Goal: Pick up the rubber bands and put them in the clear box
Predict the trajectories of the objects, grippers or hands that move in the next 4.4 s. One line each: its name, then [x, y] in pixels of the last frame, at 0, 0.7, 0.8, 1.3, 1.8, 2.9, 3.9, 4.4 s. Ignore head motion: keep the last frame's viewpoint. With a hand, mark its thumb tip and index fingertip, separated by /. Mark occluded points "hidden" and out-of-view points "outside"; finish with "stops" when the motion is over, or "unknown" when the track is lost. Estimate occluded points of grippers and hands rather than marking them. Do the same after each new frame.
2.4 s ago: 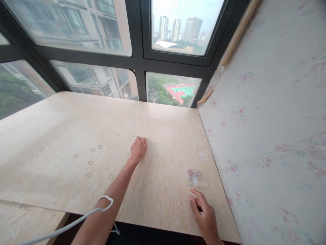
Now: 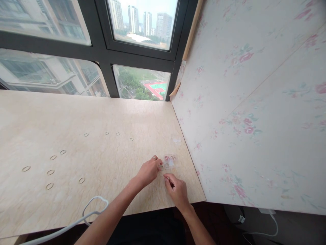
small rubber band: [161, 167] [168, 162] [169, 162] hidden hidden hidden hidden hidden
small rubber band: [118, 133] [118, 133] [118, 133] [118, 133] [118, 133] [157, 148] hidden hidden
left hand: [159, 167]/[162, 167] [165, 162]/[167, 164] [166, 162]/[168, 164] [151, 161]/[154, 162] [141, 165]/[144, 167] [140, 164]/[143, 167] [125, 145]/[126, 142] [130, 140]/[132, 141]
right hand: [167, 178]/[163, 177] [168, 179]/[163, 177] [168, 179]/[163, 177] [166, 178]/[163, 178] [120, 142]/[120, 138] [155, 150]/[157, 151] [162, 185]/[160, 184] [162, 183]/[159, 183]

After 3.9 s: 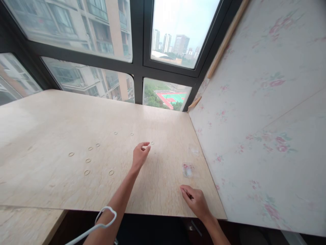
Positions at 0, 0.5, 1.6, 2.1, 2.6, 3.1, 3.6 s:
small rubber band: [152, 142] [153, 143] [189, 166] hidden hidden hidden hidden
small rubber band: [132, 134] [132, 134] [132, 134] [132, 134] [132, 130] [136, 141] [179, 149]
left hand: [150, 147]/[150, 145] [152, 143]/[153, 145] [187, 166]/[189, 168] [153, 162]/[156, 163] stops
right hand: [182, 191]/[179, 190] [183, 189]/[179, 188] [185, 189]/[180, 187] [165, 175]/[162, 177] [129, 137]/[130, 132] [133, 143]/[135, 142] [175, 150]/[176, 152]

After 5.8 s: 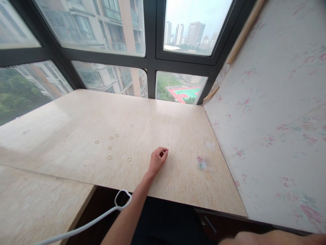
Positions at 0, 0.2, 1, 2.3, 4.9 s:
small rubber band: [132, 126] [132, 126] [130, 126] [200, 160] hidden
yellow rubber band: [117, 135] [117, 135] [117, 135] [117, 135] [132, 139]
left hand: [166, 152]/[168, 152] [163, 149]/[165, 149] [129, 126]/[131, 127] [199, 161]/[200, 163] [162, 155]/[159, 159]

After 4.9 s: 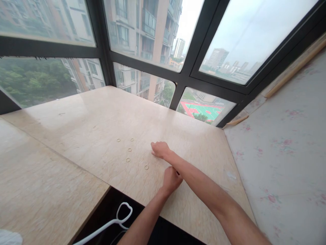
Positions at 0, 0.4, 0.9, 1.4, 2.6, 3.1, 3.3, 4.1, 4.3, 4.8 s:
yellow rubber band: [152, 146] [183, 150] [231, 180] [235, 197] [225, 192] hidden hidden hidden hidden hidden
yellow rubber band: [146, 167] [146, 167] [146, 167] [146, 167] [146, 167] [146, 167] [146, 167] [149, 168] [150, 167] [184, 172]
left hand: [182, 173]/[178, 176] [181, 172]/[179, 174] [184, 171]/[180, 175] [185, 171]/[180, 175] [185, 171]/[180, 175] [185, 172]/[180, 176] [181, 171]/[176, 175] [147, 168]/[147, 170] [147, 169]/[147, 171] [183, 175]/[182, 176]
right hand: [153, 150]/[153, 149] [181, 150]/[181, 156] [233, 182]/[225, 178] [238, 196]/[235, 203] [229, 199]/[223, 191] [231, 214]/[225, 214] [224, 224]/[218, 222] [224, 228]/[219, 222] [225, 227]/[219, 222] [225, 224]/[219, 222]

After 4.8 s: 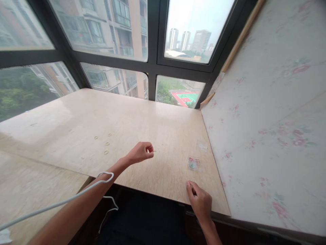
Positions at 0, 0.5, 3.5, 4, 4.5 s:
yellow rubber band: [154, 152] [198, 162] hidden hidden hidden
yellow rubber band: [106, 152] [106, 152] [115, 153] [137, 145] [189, 157]
left hand: [151, 153]/[151, 154] [195, 164]/[196, 164] [158, 160]/[161, 161] [155, 159]/[157, 159] [157, 156]/[160, 158]
right hand: [189, 184]/[188, 184] [191, 182]/[188, 185] [116, 155]/[117, 155] [136, 147]/[136, 147] [190, 156]/[189, 161]

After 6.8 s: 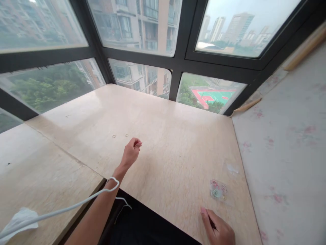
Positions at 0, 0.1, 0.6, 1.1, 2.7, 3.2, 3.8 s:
yellow rubber band: [140, 144] [147, 145] [232, 197] [227, 193] hidden hidden hidden
yellow rubber band: [126, 135] [126, 135] [126, 135] [126, 135] [130, 135] [145, 141] [199, 170]
left hand: [140, 143]/[140, 145] [147, 143]/[147, 145] [232, 196]/[235, 201] [224, 182]/[227, 184] [177, 167]/[177, 163] [176, 169]/[177, 174] [174, 171]/[177, 176]

